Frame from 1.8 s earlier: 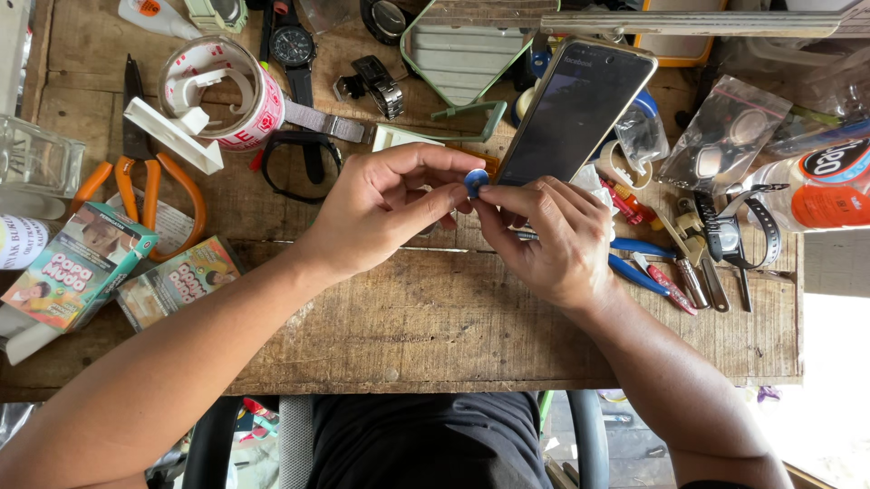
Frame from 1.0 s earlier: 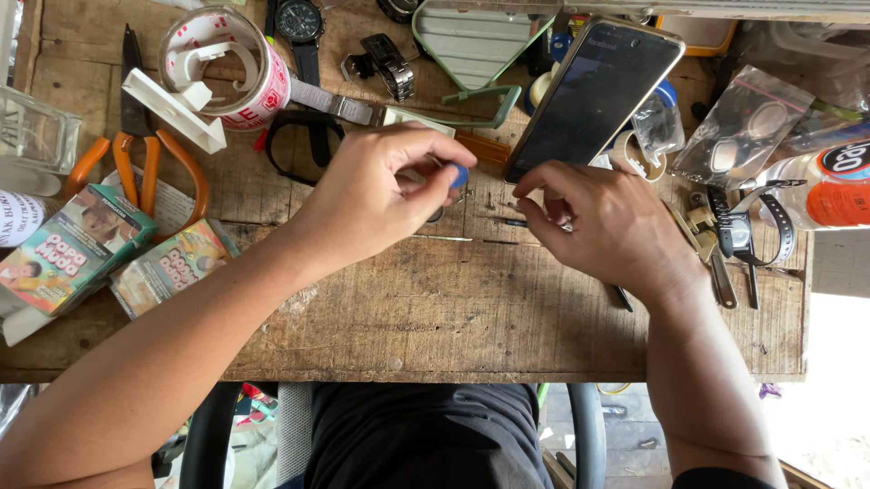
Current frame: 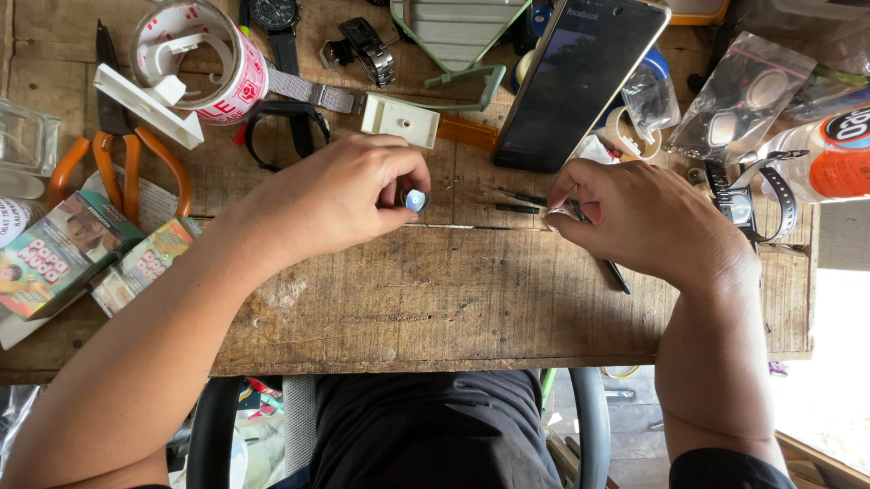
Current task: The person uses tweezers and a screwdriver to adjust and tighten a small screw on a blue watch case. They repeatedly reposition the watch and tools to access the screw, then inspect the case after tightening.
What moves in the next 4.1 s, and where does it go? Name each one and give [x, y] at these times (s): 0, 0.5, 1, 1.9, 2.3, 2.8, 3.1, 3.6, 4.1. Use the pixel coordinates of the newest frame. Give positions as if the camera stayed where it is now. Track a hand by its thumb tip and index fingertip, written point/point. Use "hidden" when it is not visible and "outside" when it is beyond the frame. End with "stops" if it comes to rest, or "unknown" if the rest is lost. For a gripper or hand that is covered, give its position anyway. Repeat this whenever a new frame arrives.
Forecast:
small round blue watch dial: [415, 200] [433, 192] [429, 212] [429, 202] [425, 197] [425, 201] [432, 189] [430, 205] hidden
black tweezers: [609, 268] [609, 268] [609, 268] [505, 191] [494, 186] [514, 192] [540, 205] [569, 205] hidden
left hand: [410, 220]/[413, 205] [429, 215]/[437, 190] [440, 232]/[434, 195] [427, 207]/[421, 188] [426, 213]/[417, 187] [427, 216]/[423, 192] [431, 207]/[437, 184] [439, 189]/[460, 162] [443, 188]/[459, 154]
right hand: [557, 223]/[560, 208] [577, 211]/[587, 210] [599, 245]/[609, 235] [505, 203]/[503, 181] [502, 195]/[494, 182] [522, 201]/[520, 187] [555, 219]/[555, 203] [439, 221]/[449, 197] [453, 201]/[454, 192]

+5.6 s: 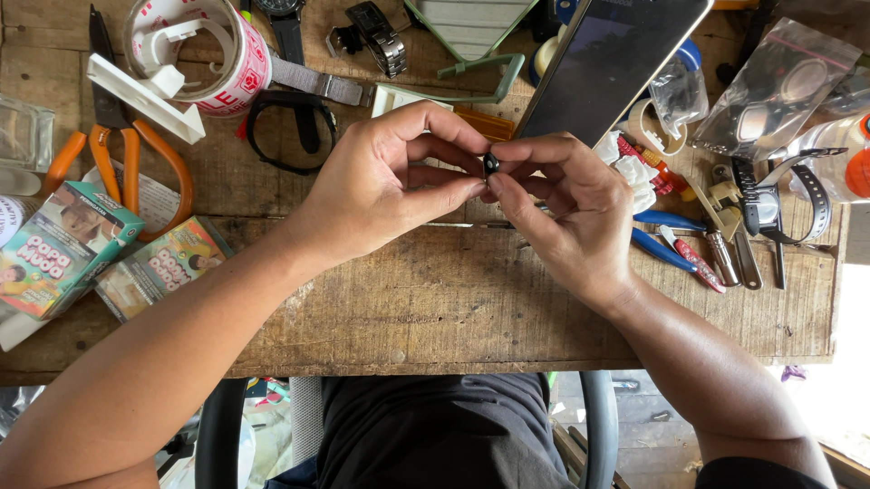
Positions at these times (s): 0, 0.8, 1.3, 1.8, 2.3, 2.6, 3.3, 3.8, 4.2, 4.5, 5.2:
left hand: [481, 191]/[483, 153] [483, 193]/[490, 138] [482, 193]/[488, 145] [487, 198]/[493, 151] [482, 195]/[494, 149] [484, 195]/[497, 148] [478, 188]/[499, 147] [482, 184]/[499, 148] [481, 174]/[496, 150] [484, 189]/[501, 159] [480, 184]/[499, 171]
right hand: [499, 185]/[504, 156] [503, 183]/[506, 160] [504, 184]/[507, 161] [505, 188]/[515, 160] [505, 185]/[516, 163] [505, 187]/[515, 161] [501, 187]/[520, 163] [493, 176]/[513, 164] [492, 185]/[522, 151] [500, 181]/[518, 166] [496, 192]/[516, 181]

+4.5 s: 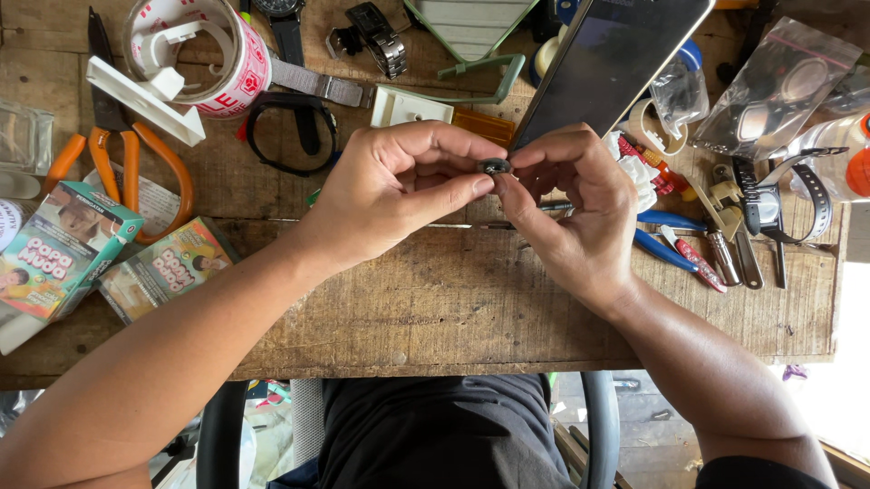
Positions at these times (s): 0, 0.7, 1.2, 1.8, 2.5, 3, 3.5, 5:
black tweezers: [551, 233] [551, 233] [551, 233] [551, 233] [570, 227] [590, 225] [572, 224] [542, 206]
left hand: [486, 189]/[502, 158] [482, 184]/[500, 170] [480, 181]/[501, 172] [419, 183]/[433, 190] [426, 213]/[443, 201] [433, 221]/[435, 215] [437, 215]/[425, 223] [470, 221]/[454, 208]
right hand: [501, 181]/[520, 165] [498, 191]/[517, 181] [498, 186]/[509, 179] [536, 218]/[535, 212] [576, 241]/[574, 222] [575, 237]/[573, 220] [564, 238]/[564, 220] [514, 223]/[511, 199]

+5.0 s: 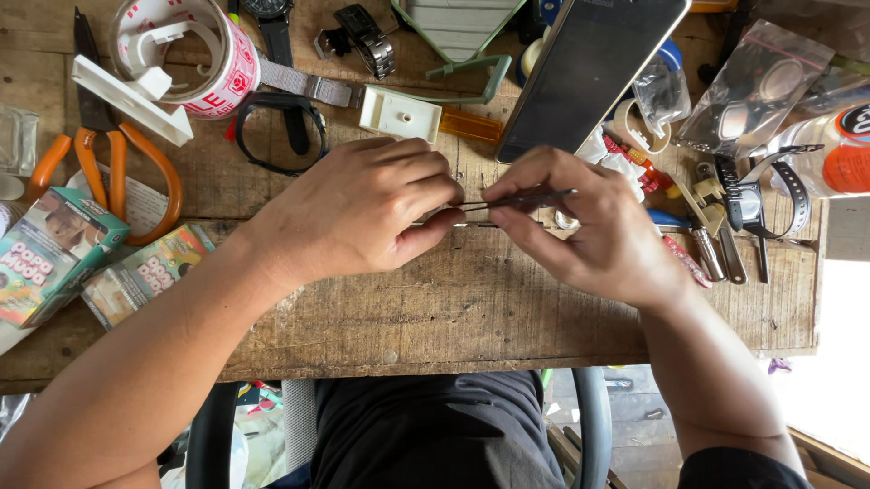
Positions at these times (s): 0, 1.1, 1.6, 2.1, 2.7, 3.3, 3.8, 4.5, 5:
left hand: [458, 219]/[442, 206] [427, 215]/[415, 181] [430, 215]/[429, 176] [430, 218]/[428, 177] [438, 218]/[433, 176] [440, 222]/[445, 179] [441, 221]/[443, 175] [450, 182]/[453, 164] [449, 176]/[446, 176]
right hand: [501, 220]/[498, 195] [477, 203]/[488, 199] [474, 195]/[482, 197] [477, 191]/[488, 192] [478, 191]/[489, 192] [478, 191]/[490, 191] [481, 190]/[493, 190] [488, 192]/[502, 189] [491, 191]/[506, 188]

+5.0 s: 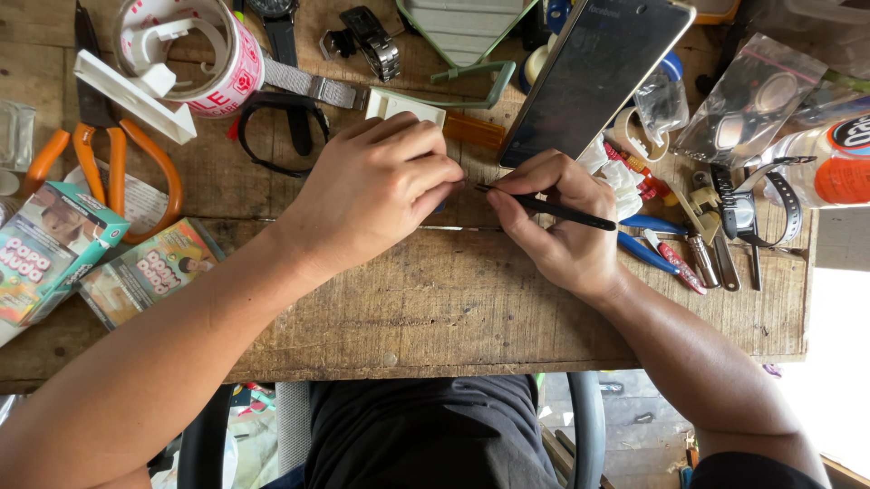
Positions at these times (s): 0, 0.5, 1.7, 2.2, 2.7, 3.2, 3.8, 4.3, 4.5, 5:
black tweezers: [548, 208] [590, 224] [578, 229] [579, 226] [580, 222] [579, 219] [580, 218] [584, 218] [588, 210] [546, 212]
left hand: [454, 180]/[451, 179] [486, 214]/[500, 184] [492, 224]/[501, 198] [495, 219]/[507, 192] [497, 219]/[506, 192] [491, 208]/[503, 194] [489, 206]/[502, 191] [495, 209]/[511, 186] [477, 225]/[479, 178] [424, 220]/[423, 186]
right hand: [496, 195]/[510, 192] [553, 222]/[572, 214] [534, 222]/[557, 220] [534, 217]/[557, 215] [533, 213]/[552, 210] [535, 210]/[557, 208] [536, 211]/[558, 210] [537, 209]/[561, 207] [539, 196]/[563, 201] [498, 202]/[512, 200]

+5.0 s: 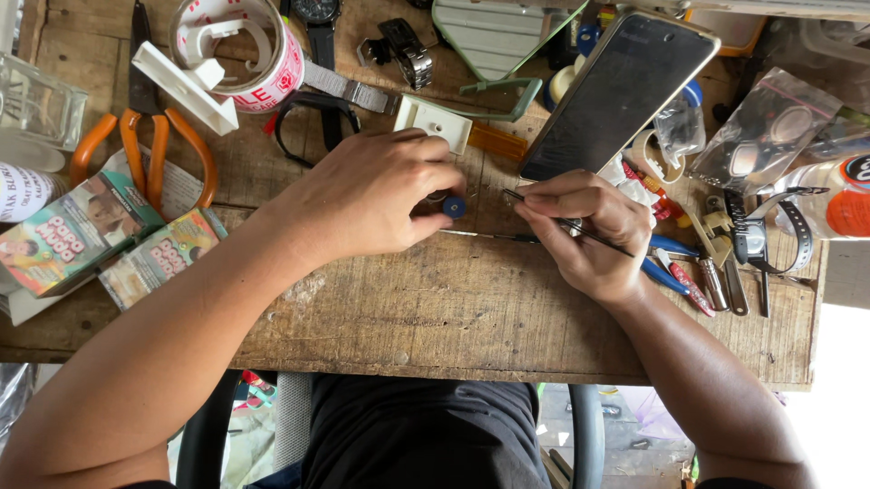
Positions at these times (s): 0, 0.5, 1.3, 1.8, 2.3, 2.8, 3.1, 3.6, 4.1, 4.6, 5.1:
black tweezers: [568, 225] [517, 266] [507, 271] [504, 272] [505, 275] [573, 216] [537, 234] [531, 246] [488, 216] [477, 210] [477, 211]
left hand: [446, 226]/[447, 193] [440, 218]/[455, 193] [439, 206]/[443, 207] [442, 211]/[442, 208] [443, 211]/[447, 208] [441, 210]/[442, 210] [444, 214]/[447, 207] stops
right hand: [522, 213]/[537, 211] [497, 258]/[475, 239] [484, 251]/[466, 235] [486, 251]/[466, 237] [488, 253]/[467, 239] [531, 196]/[544, 195] [526, 242]/[517, 212] [524, 255]/[524, 238] [498, 221]/[488, 205] [495, 217]/[480, 203] [495, 219]/[479, 202]

